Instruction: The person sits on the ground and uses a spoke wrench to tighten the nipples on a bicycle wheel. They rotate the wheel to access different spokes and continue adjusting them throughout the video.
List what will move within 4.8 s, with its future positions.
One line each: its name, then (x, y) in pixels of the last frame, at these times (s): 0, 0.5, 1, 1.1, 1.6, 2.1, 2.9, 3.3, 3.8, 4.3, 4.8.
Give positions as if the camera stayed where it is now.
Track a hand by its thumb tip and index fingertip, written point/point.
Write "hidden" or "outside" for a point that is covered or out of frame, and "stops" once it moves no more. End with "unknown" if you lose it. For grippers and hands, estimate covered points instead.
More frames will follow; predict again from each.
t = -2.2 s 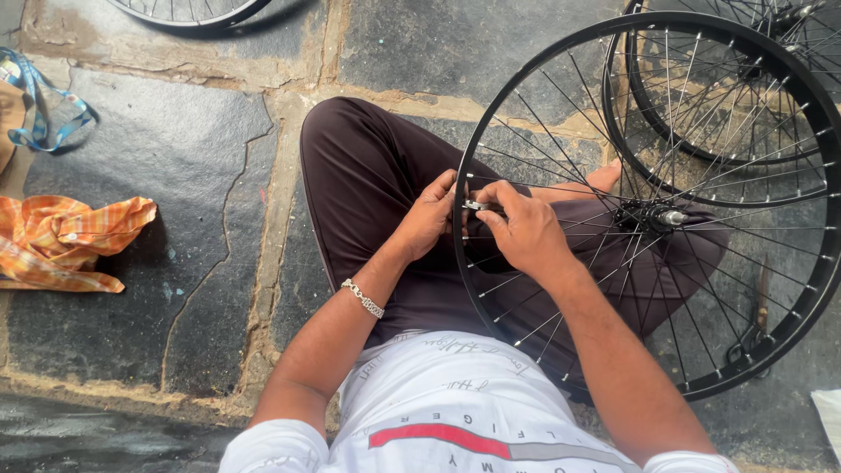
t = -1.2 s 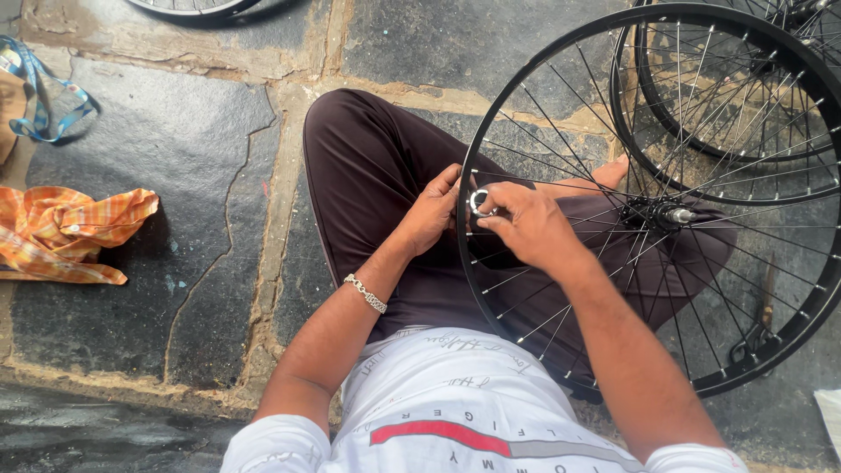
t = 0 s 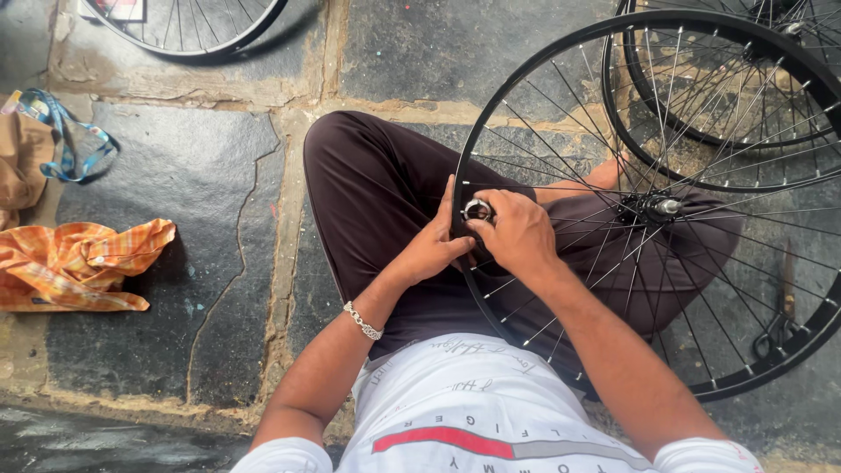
black spoked bicycle wheel: (648, 208) (657, 210) (650, 207) (648, 207) (645, 207) (648, 209) (649, 208) (646, 206) (651, 207) (663, 195) (633, 204)
round silver spoke wrench: (477, 212) (475, 170) (483, 166) (468, 191) (471, 201) (471, 205) (466, 220) (468, 218) (471, 222) (506, 131) (461, 168)
left hand: (470, 243)/(449, 178) (468, 199)/(471, 115) (452, 190)/(472, 170) (454, 194)/(467, 169) (454, 193)/(464, 167) (458, 196)/(468, 167) (458, 186)/(466, 158) (457, 184)/(465, 159) (463, 180)/(473, 158) (460, 158)/(478, 163) (434, 161)/(446, 145)
right hand: (469, 221)/(479, 196) (476, 177)/(487, 168) (489, 178)/(499, 169) (478, 194)/(486, 185) (473, 189)/(475, 188) (472, 209)/(476, 199) (471, 226)/(468, 212) (473, 216)/(469, 203) (477, 229)/(474, 215) (514, 140)/(520, 133) (469, 174)/(474, 164)

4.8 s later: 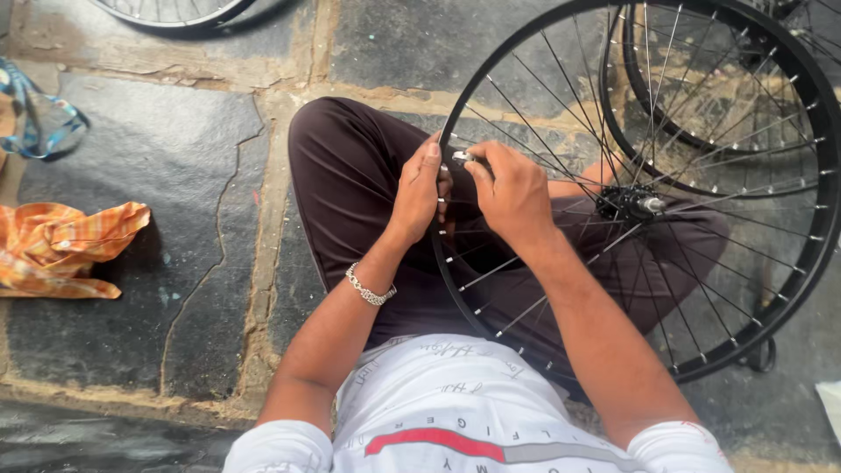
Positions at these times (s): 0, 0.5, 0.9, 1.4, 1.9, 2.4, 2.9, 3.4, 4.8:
black spoked bicycle wheel: (633, 201) (628, 193) (627, 196) (630, 199) (628, 199) (630, 200) (634, 201) (635, 208) (649, 195)
round silver spoke wrench: (463, 156) (457, 170) (456, 171) (456, 166) (460, 163) (454, 195) (459, 205) (459, 206) (468, 192)
left hand: (433, 148)/(446, 132) (437, 155)/(444, 131) (440, 155)/(443, 130) (441, 155)/(448, 131) (440, 167)/(446, 137) (446, 193)/(442, 158) (446, 191)/(446, 158) (448, 190)/(452, 155) (461, 152)/(466, 123)
right hand: (471, 163)/(476, 153) (457, 160)/(461, 159) (457, 161)/(458, 163) (458, 173)/(464, 160) (467, 169)/(471, 159) (457, 195)/(460, 183) (459, 196)/(457, 194) (462, 211)/(466, 203) (471, 192)/(476, 185)

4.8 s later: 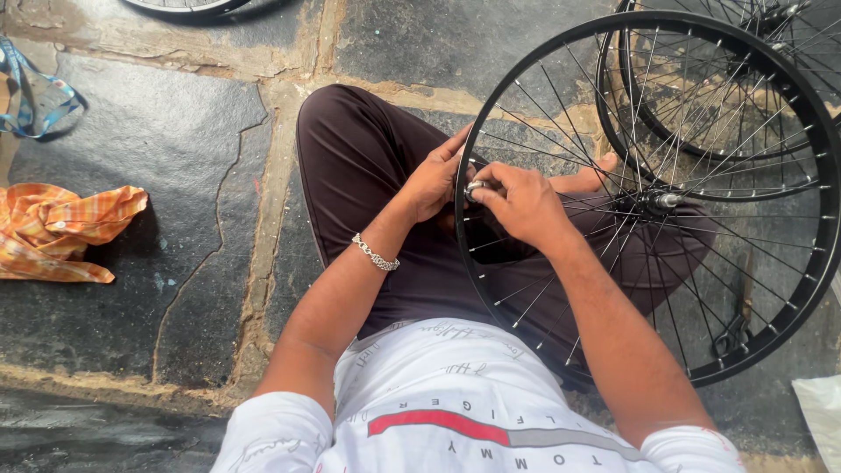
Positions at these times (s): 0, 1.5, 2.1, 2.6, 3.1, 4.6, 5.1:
round silver spoke wrench: (474, 191) (487, 175) (480, 176) stops
left hand: (468, 152)/(473, 125) (474, 190)/(469, 178) (475, 189)/(469, 176) (476, 189)/(468, 176) (474, 188)/(462, 180) stops
right hand: (478, 191)/(483, 184) (485, 191)/(493, 184) (483, 186)/(489, 178) (491, 182)/(489, 166) (490, 187)/(494, 170) (480, 194)/(485, 177) (477, 195)/(482, 167)

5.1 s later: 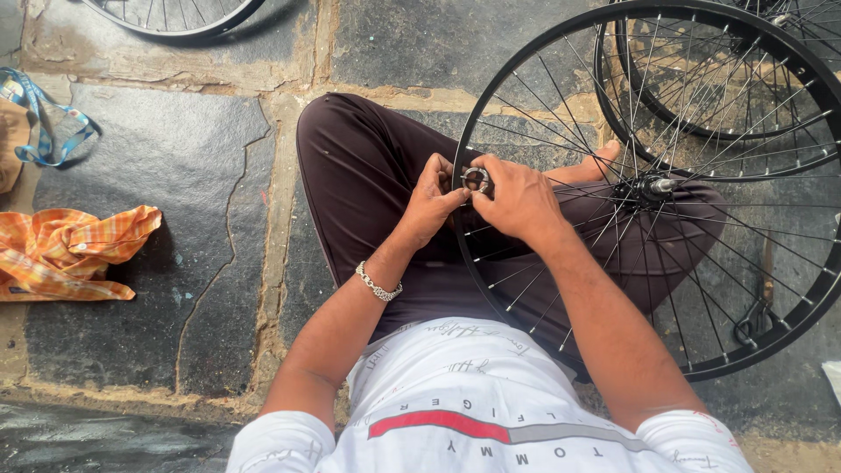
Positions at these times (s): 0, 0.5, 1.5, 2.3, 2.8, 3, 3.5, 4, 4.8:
black spoked bicycle wheel: (645, 189) (645, 188) (646, 192) (672, 199) (664, 197) (657, 199) (651, 204) stops
round silver spoke wrench: (474, 180) (474, 180) (473, 185) (497, 133) (496, 137) (501, 130) (493, 137) (491, 144) (476, 162)
left hand: (470, 189)/(456, 176) (467, 190)/(454, 176) (459, 174)/(453, 178) (484, 118)/(490, 107) (469, 198)/(470, 133) (466, 197)/(468, 127) (466, 200)/(469, 133) (467, 198)/(469, 130) (458, 166)/(472, 143)
right hand: (474, 193)/(477, 164) (475, 194)/(477, 165) (473, 195)/(485, 184) (487, 158)/(497, 151) (487, 160)/(495, 153) (489, 153)/(504, 142) (499, 128)/(498, 128) (490, 143)/(497, 138) (480, 174)/(481, 160)

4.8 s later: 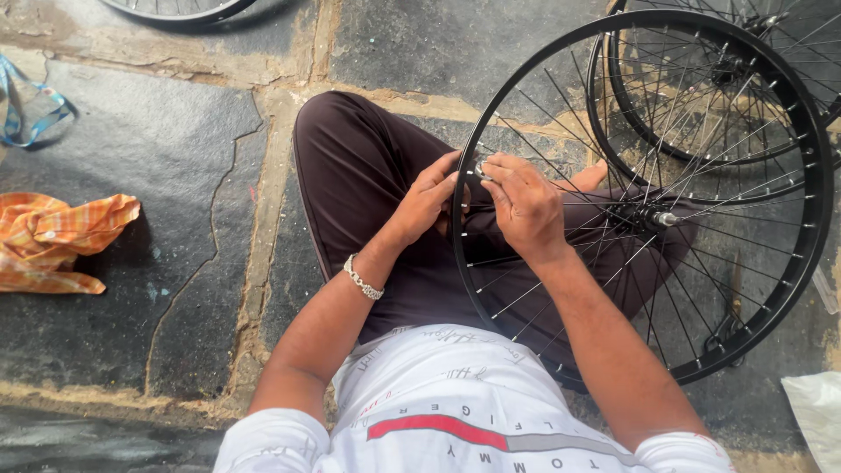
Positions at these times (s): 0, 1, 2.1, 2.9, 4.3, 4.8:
round silver spoke wrench: (482, 169) (481, 176) (482, 204) (476, 200) (474, 183) (480, 187)
left hand: (461, 172)/(475, 150) (467, 174)/(479, 154) (465, 198)/(480, 179) (465, 189)/(479, 169) (462, 164)/(475, 143) (461, 175)/(473, 153)
right hand: (484, 181)/(487, 167) (480, 189)/(487, 168) (482, 192)/(482, 192) (481, 193)/(485, 191) (470, 191)/(480, 180) (483, 179)/(480, 176)

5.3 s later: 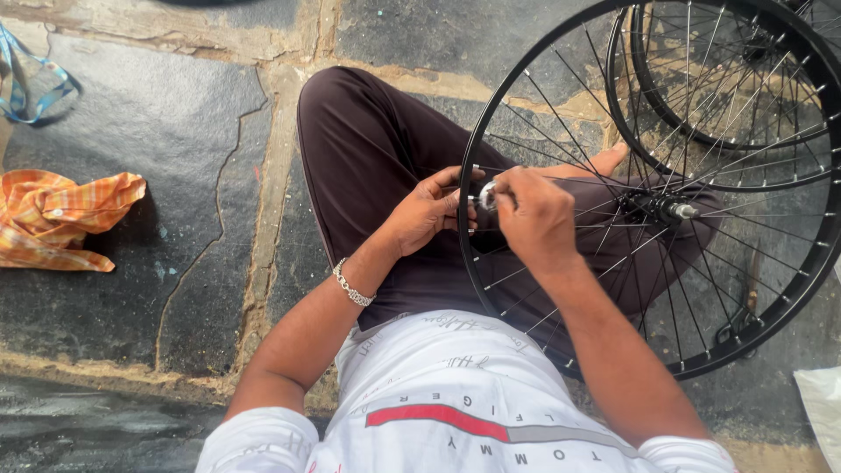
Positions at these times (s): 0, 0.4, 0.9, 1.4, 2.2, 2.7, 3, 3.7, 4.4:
round silver spoke wrench: (489, 196) (480, 194) (477, 192) (479, 200) (480, 200) (481, 199) (485, 198) (501, 166) (515, 147)
left hand: (468, 193)/(481, 176) (465, 190)/(480, 175) (465, 190)/(478, 175) (467, 188)/(479, 171) (466, 189)/(480, 174) (466, 186)/(479, 176) (464, 186)/(478, 172) (485, 141)/(496, 123) (474, 182)/(489, 156)
right hand: (501, 190)/(502, 186) (497, 188)/(487, 182) (479, 190)/(485, 194) (483, 189)/(483, 185) (486, 188)/(485, 191) (480, 213)/(487, 195) (482, 204)/(495, 199) (514, 177)/(509, 159) (515, 158)/(525, 147)

